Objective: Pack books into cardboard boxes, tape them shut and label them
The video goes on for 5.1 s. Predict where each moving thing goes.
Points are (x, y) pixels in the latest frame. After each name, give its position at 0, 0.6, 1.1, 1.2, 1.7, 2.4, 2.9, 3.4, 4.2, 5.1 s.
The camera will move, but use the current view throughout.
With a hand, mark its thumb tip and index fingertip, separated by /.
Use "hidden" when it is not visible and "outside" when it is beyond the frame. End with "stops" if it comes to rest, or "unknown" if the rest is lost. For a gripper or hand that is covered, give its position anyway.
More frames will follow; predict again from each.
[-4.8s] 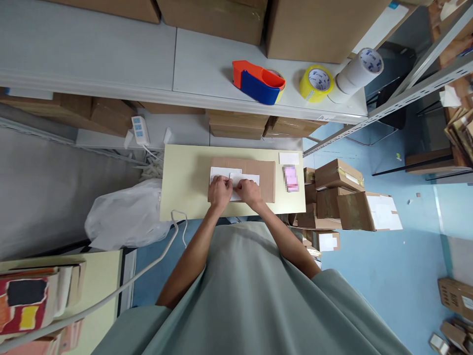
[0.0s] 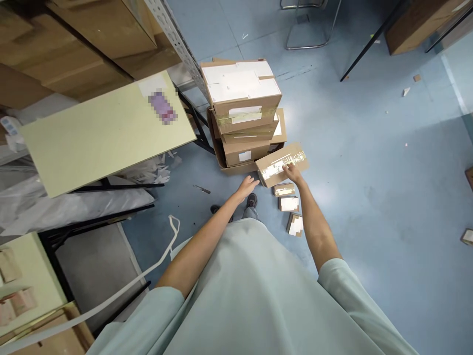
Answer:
left hand: (261, 179)/(253, 173) (240, 188)/(240, 188) (144, 208)/(152, 207) (110, 220)/(123, 216) outside/(30, 291) outside outside outside outside outside
right hand: (280, 163)/(283, 164) (259, 171)/(263, 168) (164, 198)/(176, 192) (136, 209)/(152, 200) (7, 267)/(36, 251) outside outside outside outside outside

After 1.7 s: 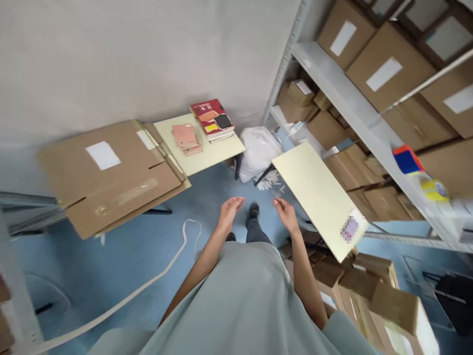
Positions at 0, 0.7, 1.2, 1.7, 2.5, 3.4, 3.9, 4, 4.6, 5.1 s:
red paperback book: (211, 117) (211, 117) (211, 117) (211, 123) (223, 139) (339, 139) (346, 150) (345, 149) (336, 161) (339, 158)
left hand: (241, 198)/(243, 200) (213, 141)/(213, 147) (203, 137)/(202, 140) (212, 138)/(206, 134) (212, 134)/(212, 144) (335, 128)/(327, 133) (352, 138)/(340, 142) (352, 141)/(340, 144) (336, 166)/(336, 160) (344, 137)/(334, 145)
right hand: (273, 201)/(271, 199) (241, 143)/(239, 149) (229, 130)/(229, 132) (225, 130)/(224, 130) (236, 140)/(238, 147) (355, 153)/(347, 158) (360, 165)/(352, 169) (358, 162)/(353, 165) (352, 157)/(343, 161) (366, 157)/(354, 156)

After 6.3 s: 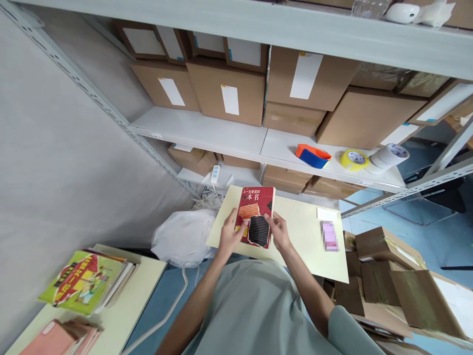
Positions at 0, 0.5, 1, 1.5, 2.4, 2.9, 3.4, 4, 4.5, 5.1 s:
red paperback book: (255, 216) (256, 209) (252, 215) (252, 205) (249, 218) (251, 217) (270, 211) (245, 209) (236, 211) (247, 233)
left hand: (249, 219)/(240, 208) (241, 214)/(239, 211) (230, 207)/(229, 208) (234, 214)/(225, 202) (233, 207)/(228, 220) (225, 205)/(232, 207) (260, 231)/(271, 218) (234, 210)/(233, 204) unknown
right hand: (265, 213)/(262, 213) (274, 209)/(270, 204) (271, 218)/(274, 212) (275, 211)/(277, 201) (271, 208)/(274, 221) (278, 209)/(271, 214) (262, 217)/(263, 214) (255, 214)/(257, 212) (241, 228)/(243, 225) (254, 230)/(260, 238)

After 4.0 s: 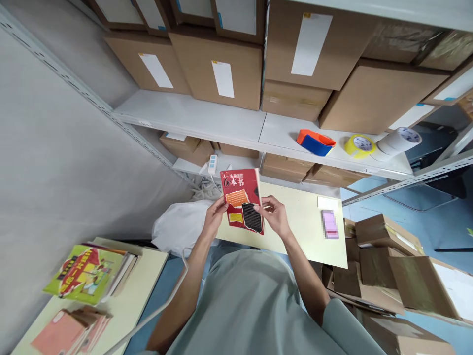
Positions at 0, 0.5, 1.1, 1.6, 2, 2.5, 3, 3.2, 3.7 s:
red paperback book: (243, 200) (233, 203) (247, 224) (238, 198) stops
white foam wrapping sheet: hidden hidden hidden hidden hidden hidden (179, 216) (180, 203) (187, 209)
right hand: (254, 206)/(256, 203) (240, 220)/(241, 218) (254, 221)/(259, 228) (247, 207)/(248, 207) (231, 220)/(232, 221) (208, 222)/(211, 222) (186, 218)/(192, 221) (180, 212)/(190, 214) (183, 216)/(194, 218)

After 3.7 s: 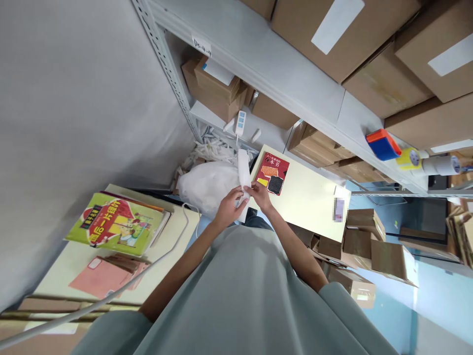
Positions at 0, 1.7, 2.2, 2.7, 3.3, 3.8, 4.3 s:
white foam wrapping sheet: (244, 177) (219, 186) (210, 171) (232, 182) (254, 183) (280, 193) (299, 195)
left hand: (247, 198)/(246, 195) (198, 178)/(196, 172) (205, 178)/(204, 178) unknown
right hand: (243, 185)/(247, 187) (243, 190)/(244, 186) (239, 167)/(234, 174) (244, 172)/(243, 175) (267, 183)/(265, 185) (310, 197)/(308, 198) (328, 197)/(320, 199)

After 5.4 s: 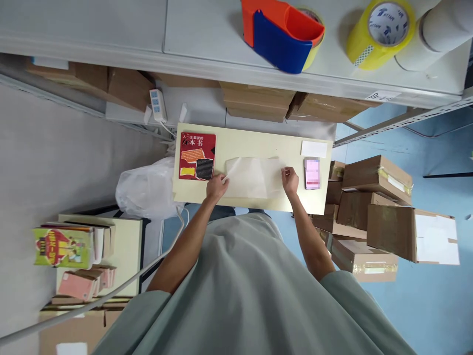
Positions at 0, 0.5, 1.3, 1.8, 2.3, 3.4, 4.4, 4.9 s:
white foam wrapping sheet: hidden hidden hidden hidden hidden (185, 168) (282, 177) (302, 178)
left hand: (228, 179)/(227, 178) (223, 161)/(225, 164) (249, 183)/(241, 164) (235, 181)/(229, 157) (154, 188)/(146, 183) (161, 175)/(174, 171) (258, 172)/(254, 166) (279, 163)/(276, 162)
right hand: (283, 167)/(283, 170) (287, 169)/(285, 174) (256, 178)/(266, 165) (242, 181)/(256, 168) (166, 188)/(170, 180) (202, 171)/(207, 172) (310, 180)/(308, 186) (329, 190)/(325, 196)

